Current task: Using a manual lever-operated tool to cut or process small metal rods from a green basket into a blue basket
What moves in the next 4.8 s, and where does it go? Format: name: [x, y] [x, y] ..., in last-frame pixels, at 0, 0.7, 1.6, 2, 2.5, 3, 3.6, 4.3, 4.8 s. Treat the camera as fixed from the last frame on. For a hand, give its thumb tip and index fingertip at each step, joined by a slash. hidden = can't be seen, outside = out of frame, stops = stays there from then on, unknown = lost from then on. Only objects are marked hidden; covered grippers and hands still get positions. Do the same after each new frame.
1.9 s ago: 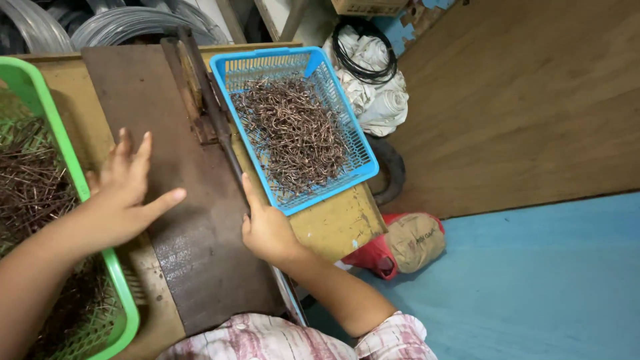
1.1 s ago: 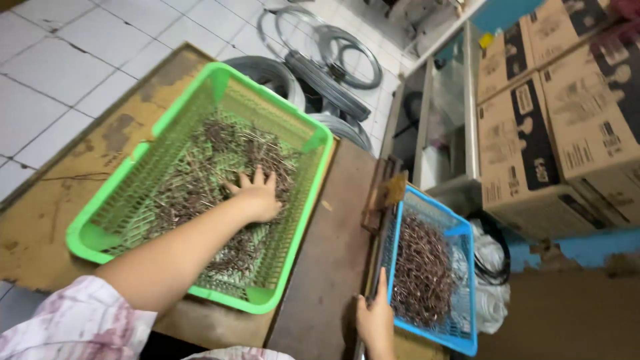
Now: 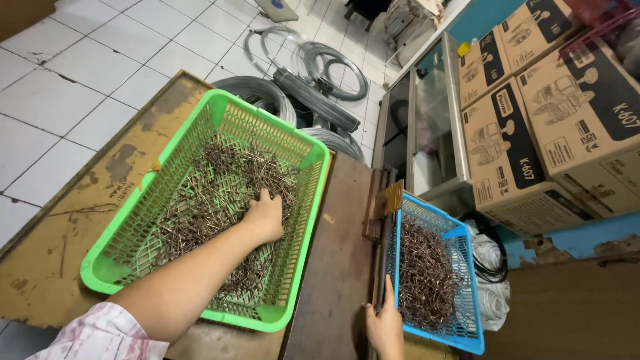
long metal lever handle: [381, 283] [380, 283] [380, 283] [380, 283] [380, 283] [380, 282] [379, 282] [405, 293] [410, 294]
thin copper-colored rod: hidden hidden hidden [285, 191] [291, 183] [289, 176] [303, 190] [349, 206] [363, 210]
left hand: [274, 229]/[277, 202] [276, 213]/[283, 172] [286, 209]/[287, 204] [291, 193]/[281, 192] [296, 189]/[294, 192] [288, 183]/[293, 187] [296, 206]/[301, 195] [339, 206]/[344, 203] [353, 208]/[358, 206]
right hand: [371, 306]/[390, 276] [370, 305]/[389, 275] [368, 306]/[387, 275] [368, 305]/[388, 276] [369, 305]/[388, 276] [369, 305]/[389, 275] [363, 304]/[388, 273] [390, 302]/[408, 263] [398, 304]/[413, 266]

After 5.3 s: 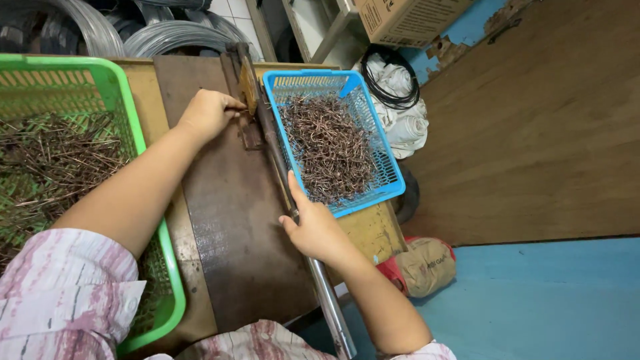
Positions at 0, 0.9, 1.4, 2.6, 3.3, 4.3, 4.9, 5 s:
left hand: [238, 114]/[245, 108] [241, 114]/[246, 107] [272, 125]/[280, 110] [328, 177]/[327, 151] [328, 178]/[326, 155] [328, 184]/[332, 159] stops
right hand: [282, 223]/[289, 174] [280, 223]/[285, 178] [279, 219]/[286, 185] [281, 216]/[291, 202] [275, 224]/[292, 196] [288, 223]/[294, 208] stops

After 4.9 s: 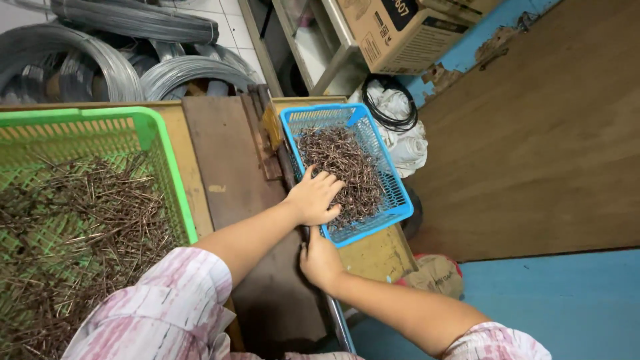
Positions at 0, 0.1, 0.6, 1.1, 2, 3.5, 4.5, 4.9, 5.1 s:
long metal lever handle: [304, 228] [303, 227] [300, 222] [300, 220] [324, 208] [305, 224] [307, 213] stops
thin copper-colored rod: hidden hidden hidden [261, 141] [269, 172] hidden hidden hidden hidden
left hand: [340, 209]/[341, 186] [339, 209]/[340, 186] [268, 160]/[257, 142] [255, 145]/[251, 141] [260, 177]/[258, 175] [270, 225]/[246, 167] [184, 245]/[132, 202] [181, 247]/[151, 213] [179, 244]/[145, 216]
right hand: [304, 245]/[309, 232] [304, 245]/[309, 231] [297, 250]/[303, 211] [300, 250]/[299, 209] [322, 238]/[321, 185] [300, 250]/[309, 211] [304, 240]/[313, 201] stops

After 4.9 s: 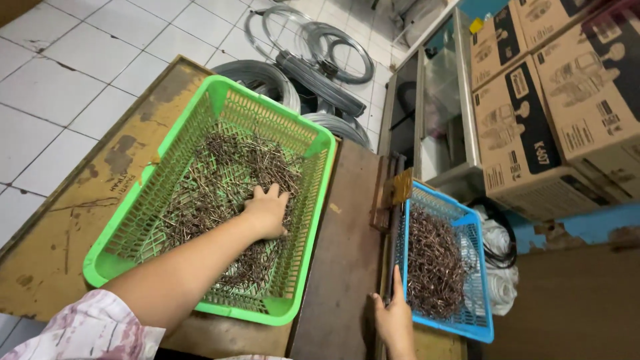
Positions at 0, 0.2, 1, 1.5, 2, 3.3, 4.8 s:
thin copper-colored rod: hidden hidden hidden hidden hidden [295, 163] [314, 192]
left hand: [290, 235]/[285, 199] [288, 232]/[280, 199] [294, 195]/[277, 175] [291, 193]/[281, 175] [292, 184]/[294, 177] [288, 167]/[286, 168] [297, 201]/[301, 195]

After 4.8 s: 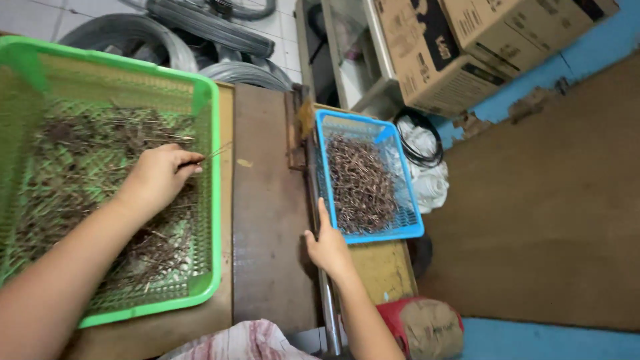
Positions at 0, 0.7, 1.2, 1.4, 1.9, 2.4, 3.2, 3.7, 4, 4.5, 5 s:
long metal lever handle: [317, 212] [330, 210] [332, 210] [331, 210] [326, 213] [319, 212] [315, 221] [316, 226] [313, 225] [307, 217] [307, 215]
thin copper-colored rod: [215, 153] [275, 138] [288, 140] [292, 141] [299, 140] [294, 141] [292, 139] [292, 139] hidden hidden hidden
left hand: [198, 169]/[201, 160] [261, 146]/[264, 141] [281, 143]/[284, 138] [286, 143]/[289, 137] [289, 143]/[292, 138] [288, 143]/[294, 133] [361, 215]/[365, 190] [360, 216]/[361, 193] [357, 218]/[360, 195] [348, 216]/[356, 195] [349, 216]/[355, 195]
right hand: [307, 236]/[321, 200] [320, 228]/[329, 186] [324, 229]/[333, 190] [322, 230]/[333, 192] [317, 231]/[329, 195] [312, 231]/[323, 196] [309, 230]/[318, 231] [304, 238]/[319, 236] [308, 234]/[318, 238] [304, 234]/[311, 243] [304, 238]/[311, 238]

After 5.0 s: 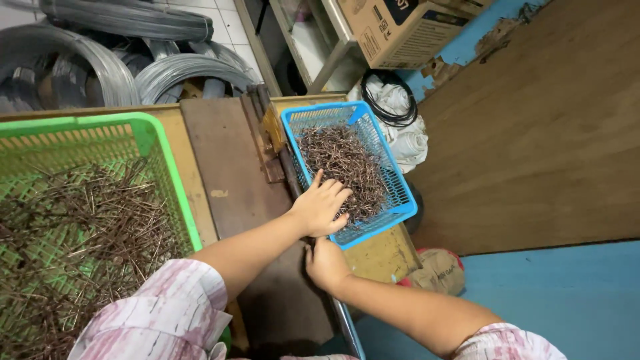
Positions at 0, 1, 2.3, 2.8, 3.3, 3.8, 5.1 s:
long metal lever handle: [305, 225] [309, 228] [327, 223] [312, 228] [309, 226] [309, 226] [310, 211]
thin copper-colored rod: hidden [266, 146] [270, 168] [289, 168] hidden hidden hidden
left hand: [348, 217]/[349, 193] [263, 150]/[258, 141] [256, 170]/[255, 163] [280, 174]/[282, 169] [208, 216]/[207, 221] [280, 220]/[268, 152] [147, 222]/[69, 212]
right hand: [308, 248]/[314, 245] [306, 256]/[309, 214] [325, 246]/[325, 199] [312, 256]/[314, 215] [309, 251]/[313, 212] [310, 252]/[313, 212] [310, 237]/[315, 197]

